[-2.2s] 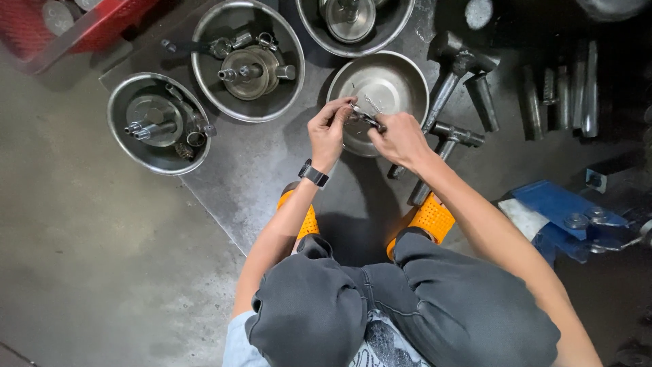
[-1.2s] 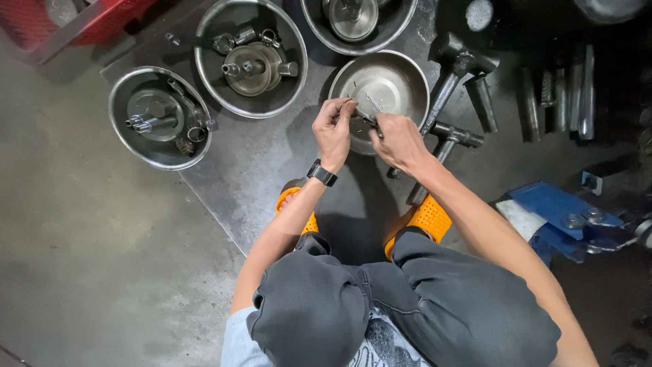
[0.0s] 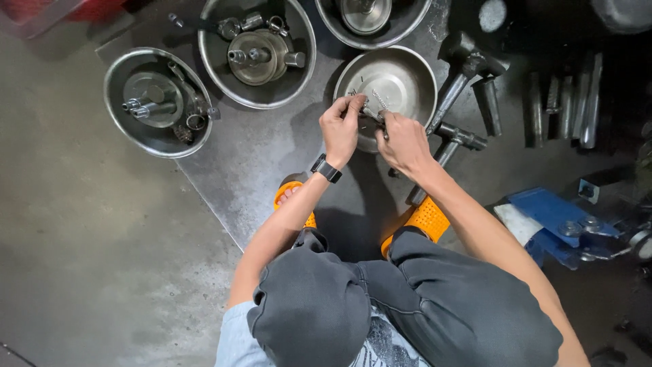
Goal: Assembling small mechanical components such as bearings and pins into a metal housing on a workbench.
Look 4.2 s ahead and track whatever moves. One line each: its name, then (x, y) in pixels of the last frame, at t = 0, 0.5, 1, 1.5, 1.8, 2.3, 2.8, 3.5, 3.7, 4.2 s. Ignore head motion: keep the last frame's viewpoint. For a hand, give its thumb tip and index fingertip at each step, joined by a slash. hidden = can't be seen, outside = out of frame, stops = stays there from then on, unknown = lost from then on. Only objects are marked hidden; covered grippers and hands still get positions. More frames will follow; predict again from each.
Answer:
metal pliers: (376, 120) (380, 121) (379, 123) (368, 123) (363, 120) (386, 97) (389, 98) (375, 118) (432, 105) (514, 109)
small needle bearing cage: (363, 103) (367, 103) (364, 104) (347, 101) (336, 102) (360, 107) (365, 108) (360, 103) (354, 93) (348, 98)
left hand: (360, 96)/(364, 104) (364, 101)/(369, 106) (358, 101)/(365, 100) (346, 100)/(344, 110) (335, 108)/(339, 101) (356, 116)/(361, 105) (361, 117)/(366, 110) (356, 103)/(361, 107) (354, 98)/(357, 107) (345, 100)/(349, 100)
right hand: (380, 131)/(383, 121) (382, 133)/(387, 122) (381, 133)/(386, 128) (372, 137)/(375, 124) (362, 133)/(370, 126) (366, 115)/(370, 108) (367, 108)/(379, 113) (377, 132)/(386, 132) (425, 110)/(427, 110) (468, 101)/(470, 96)

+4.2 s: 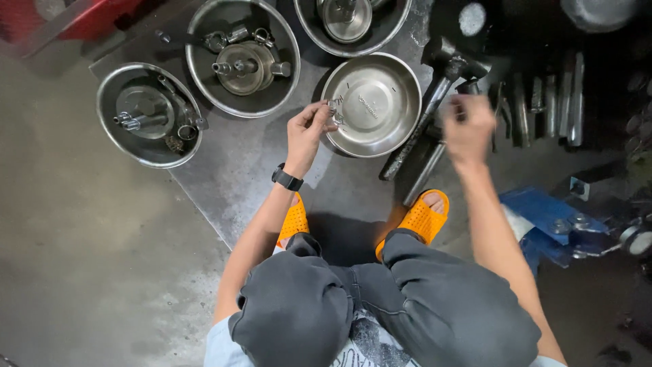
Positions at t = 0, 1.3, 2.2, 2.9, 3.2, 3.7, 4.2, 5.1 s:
small needle bearing cage: (332, 106) (342, 121) (329, 118) (339, 118) (332, 115) (327, 114) (326, 112) (339, 114)
left hand: (329, 109)/(333, 108) (340, 130)/(342, 121) (329, 122)/(330, 115) (339, 127)/(341, 119) (332, 122)/(334, 115) (325, 118)/(327, 111) (325, 118)/(326, 111) (338, 126)/(339, 117)
right hand: (451, 106)/(453, 101) (345, 126)/(351, 118) (354, 128)/(358, 123) (342, 120)/(349, 113) (347, 120)/(354, 117) (354, 135)/(354, 128) (337, 126)/(339, 116) (337, 124)/(344, 110)

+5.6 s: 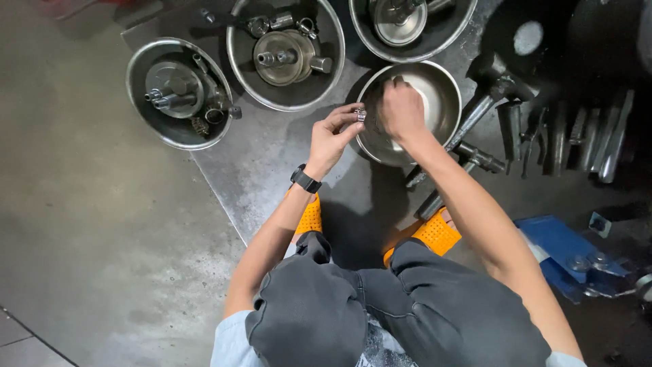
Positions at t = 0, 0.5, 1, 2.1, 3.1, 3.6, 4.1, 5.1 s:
metal pliers: (537, 137) (537, 137) (537, 137) (537, 137) (645, 172) (564, 148) (398, 132) (398, 135)
small needle bearing cage: (361, 115) (365, 114) (372, 114) (367, 117) (387, 119) (376, 117) stops
left hand: (364, 126)/(362, 117) (367, 125)/(366, 115) (371, 126)/(372, 117) (369, 125)/(369, 118) (384, 124)/(389, 126) (373, 118)/(377, 123) (374, 119)/(380, 121) (373, 113)/(377, 120)
right hand: (382, 101)/(390, 90) (383, 113)/(382, 106) (372, 122)/(378, 111) (368, 123)/(375, 113) (638, 185)/(643, 173) (529, 126)/(507, 138) (399, 141)/(404, 138) (397, 141)/(404, 139)

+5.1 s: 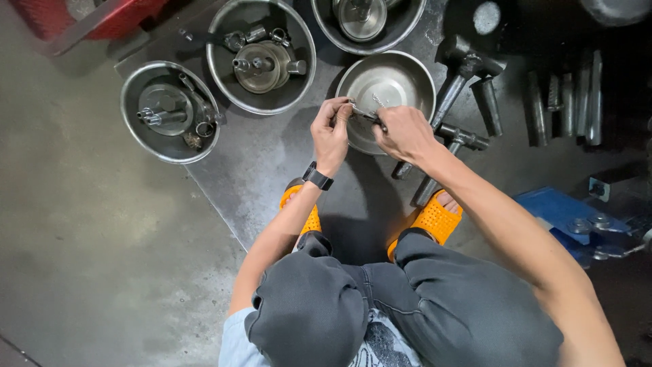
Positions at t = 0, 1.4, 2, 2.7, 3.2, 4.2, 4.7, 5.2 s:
metal pliers: (375, 120) (512, 100) stops
left hand: (348, 102)/(353, 109) (340, 113)/(344, 112) (346, 119)/(347, 109) (348, 116)/(351, 107) (345, 117)/(348, 109) (350, 114)/(353, 107) (340, 109)/(342, 100) (351, 110)/(350, 101)
right hand: (378, 130)/(386, 128) (371, 137)/(374, 132) (376, 123)/(378, 114) (361, 113)/(360, 107) (364, 125)/(369, 117) (357, 109)/(361, 111) (364, 136)/(367, 125) (354, 105)/(357, 97)

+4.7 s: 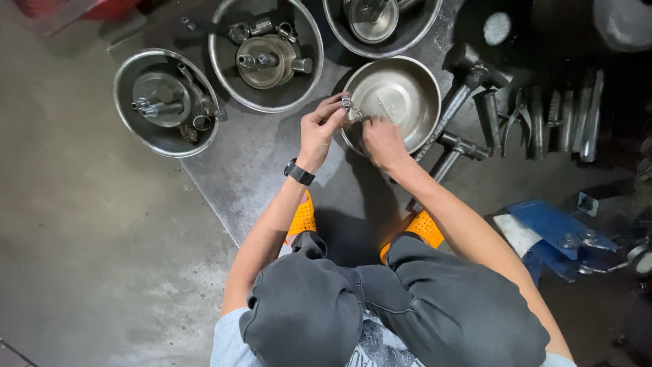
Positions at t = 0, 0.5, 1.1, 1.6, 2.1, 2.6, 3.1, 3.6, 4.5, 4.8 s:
metal pliers: (519, 113) (519, 113) (508, 93) (570, 132) (562, 88) (447, 109) (386, 118) (387, 114) (437, 126) (524, 128)
small needle bearing cage: (346, 103) (356, 104) (400, 99) (385, 101) (367, 115) (371, 111) (373, 111) (372, 108) (412, 107) (412, 107)
left hand: (345, 111)/(347, 101) (356, 113)/(356, 103) (372, 112)/(375, 111) (361, 110)/(365, 104) (360, 113)/(366, 114) (362, 107)/(369, 110) (362, 106)/(368, 108) (361, 99)/(365, 105) (373, 101)/(376, 101) (400, 115)/(403, 104)
right hand: (365, 137)/(369, 127) (360, 108)/(363, 100) (487, 95)/(498, 91) (580, 126)/(587, 125) (597, 101)/(572, 90) (422, 106)/(423, 115) (391, 129)/(389, 114) (388, 123)/(394, 121) (432, 131)/(434, 128) (510, 135)/(515, 139)

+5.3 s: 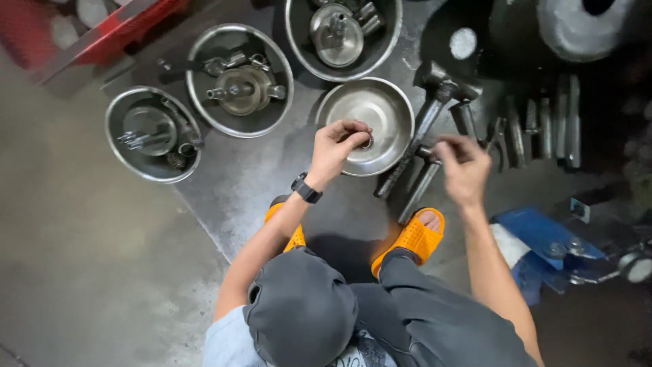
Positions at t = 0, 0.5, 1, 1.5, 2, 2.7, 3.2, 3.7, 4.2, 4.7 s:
small needle bearing cage: (366, 140) (341, 154) (342, 159) (345, 162) (349, 161) (356, 129) (366, 13) (356, 36) (356, 36) hidden
shallow steel dish: (365, 125) (365, 125) (365, 125) (365, 125) (365, 125) (365, 125) (361, 124) (363, 124) (398, 117) (416, 158)
left hand: (367, 133)/(366, 128) (337, 139)/(342, 130) (346, 161)/(343, 130) (346, 164)/(344, 146) (350, 166)/(347, 145) (348, 164)/(334, 130) (323, 143)/(315, 135) (319, 141)/(314, 153) (329, 140)/(331, 142) (356, 157)/(353, 147)
right hand: (442, 144)/(442, 139) (344, 159)/(346, 156) (358, 165)/(354, 157) (357, 169)/(351, 161) (358, 164)/(356, 157) (359, 139)/(361, 132) (366, 21)/(366, 13) (412, 54)/(401, 46) (420, 155)/(399, 156) (405, 166)/(395, 160)

